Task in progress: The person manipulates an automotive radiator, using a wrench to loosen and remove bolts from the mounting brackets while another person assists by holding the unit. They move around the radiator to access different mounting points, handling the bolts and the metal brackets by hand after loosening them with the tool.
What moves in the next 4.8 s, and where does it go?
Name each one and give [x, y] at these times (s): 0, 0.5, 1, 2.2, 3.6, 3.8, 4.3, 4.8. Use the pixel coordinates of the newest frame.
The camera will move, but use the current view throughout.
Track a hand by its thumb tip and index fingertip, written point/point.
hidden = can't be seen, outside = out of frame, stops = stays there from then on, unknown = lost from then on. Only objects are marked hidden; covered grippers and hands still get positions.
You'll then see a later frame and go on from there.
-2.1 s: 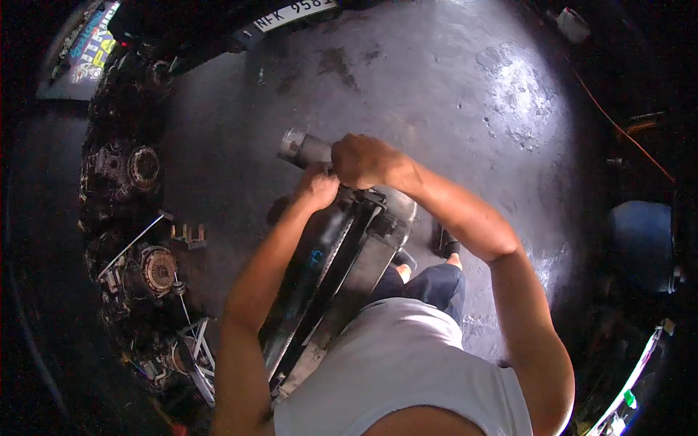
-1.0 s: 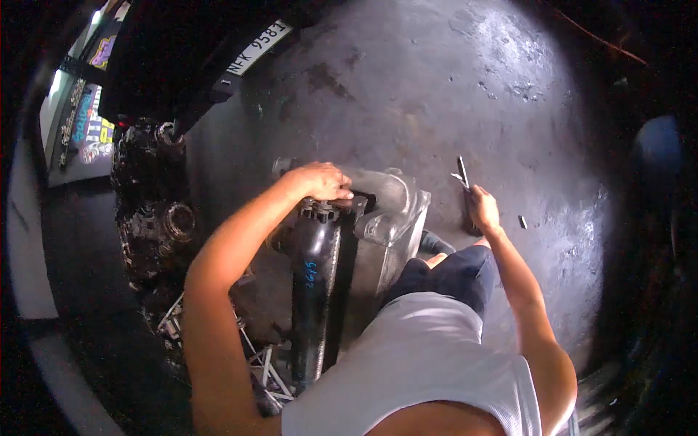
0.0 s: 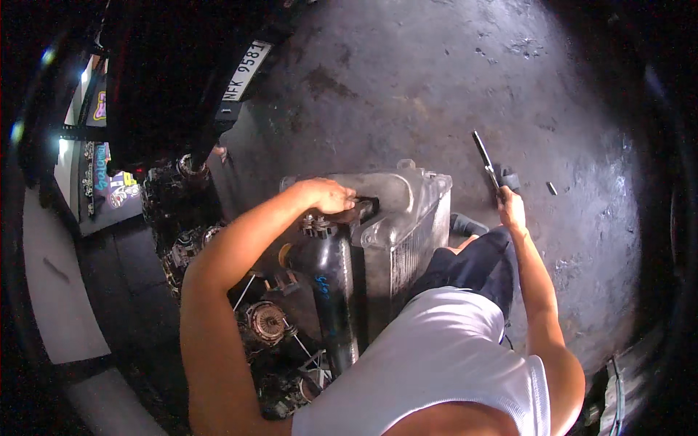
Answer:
radiator and intercooler assembly: [368, 257] [368, 257] [369, 254] [365, 257] [357, 270] stops
silver wrench: [496, 185] [507, 182] [541, 202] [510, 193] [340, 200] [331, 204] [351, 198] [365, 193]
left hand: [353, 201]/[342, 197] [355, 200]/[342, 199] [356, 200]/[351, 199] [359, 201]/[343, 203] [302, 191]/[320, 187] [309, 189]/[316, 188] [316, 197]/[324, 198] [324, 198]/[335, 195]
right hand: [499, 196]/[501, 191] [511, 194]/[513, 191] [532, 213]/[534, 211] [516, 198]/[514, 202] [361, 202]/[350, 190] [350, 202]/[337, 192] [333, 207]/[336, 203] [389, 189]/[381, 188]

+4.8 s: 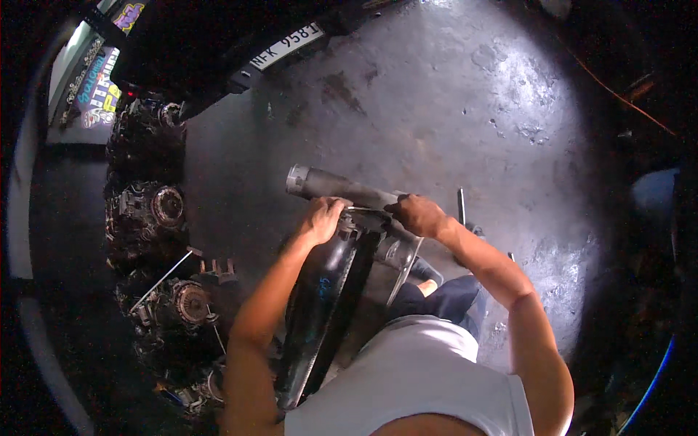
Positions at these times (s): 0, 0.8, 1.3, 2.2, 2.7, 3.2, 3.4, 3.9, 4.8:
silver wrench: [375, 210] [354, 188] [328, 192] [378, 206] [360, 192] [370, 213] [369, 216] [373, 211] [332, 178]
left hand: [341, 201]/[347, 201] [339, 204]/[343, 202] [337, 206]/[334, 201] [336, 193]/[345, 192] [339, 194]/[340, 187] [346, 196]/[343, 203] [348, 201]/[345, 205] [344, 201]/[344, 201] [337, 198]/[334, 196]
right hand: [400, 214]/[391, 210] [362, 179]/[358, 177] [331, 179]/[322, 176] [406, 210]/[406, 207] [371, 174]/[371, 173] [398, 229]/[379, 222] [390, 234]/[374, 226] [394, 218]/[380, 211] [322, 161]/[314, 158]

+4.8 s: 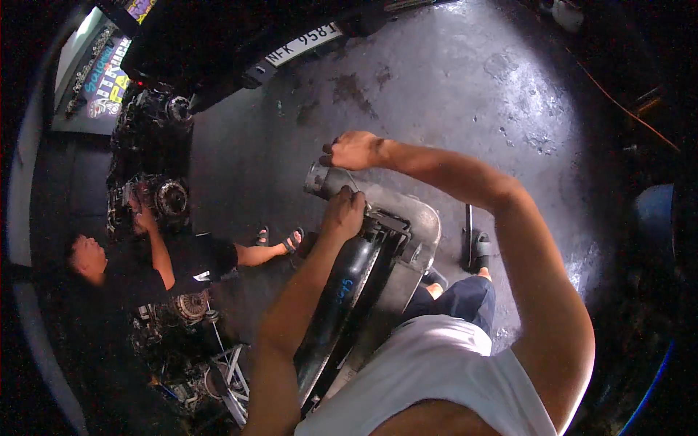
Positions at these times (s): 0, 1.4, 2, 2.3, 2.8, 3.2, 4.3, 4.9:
silver wrench: [351, 178] [400, 218] [394, 216] [385, 216] [380, 212] [397, 208] [389, 207] [385, 158]
left hand: [358, 198]/[354, 197] [359, 197]/[360, 196] [360, 198]/[361, 192] [358, 196]/[358, 191] [361, 197]/[360, 191] [365, 192]/[370, 195] [354, 189]/[349, 180] [365, 193]/[365, 195]
right hand: [342, 161]/[334, 157] [423, 227]/[414, 222] [411, 225]/[405, 213] [404, 226]/[398, 216] [398, 220]/[394, 212] [416, 210]/[409, 204] [413, 210]/[408, 202] [401, 163]/[403, 160]

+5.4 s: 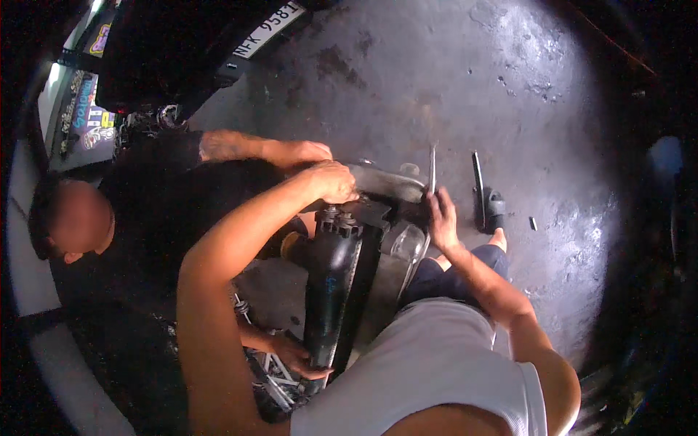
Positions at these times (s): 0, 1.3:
silver wrench: [433, 174] [423, 151]
left hand: [356, 197]/[343, 194] [325, 239]/[302, 227]
right hand: [430, 192]/[429, 192] [416, 177]/[413, 174]

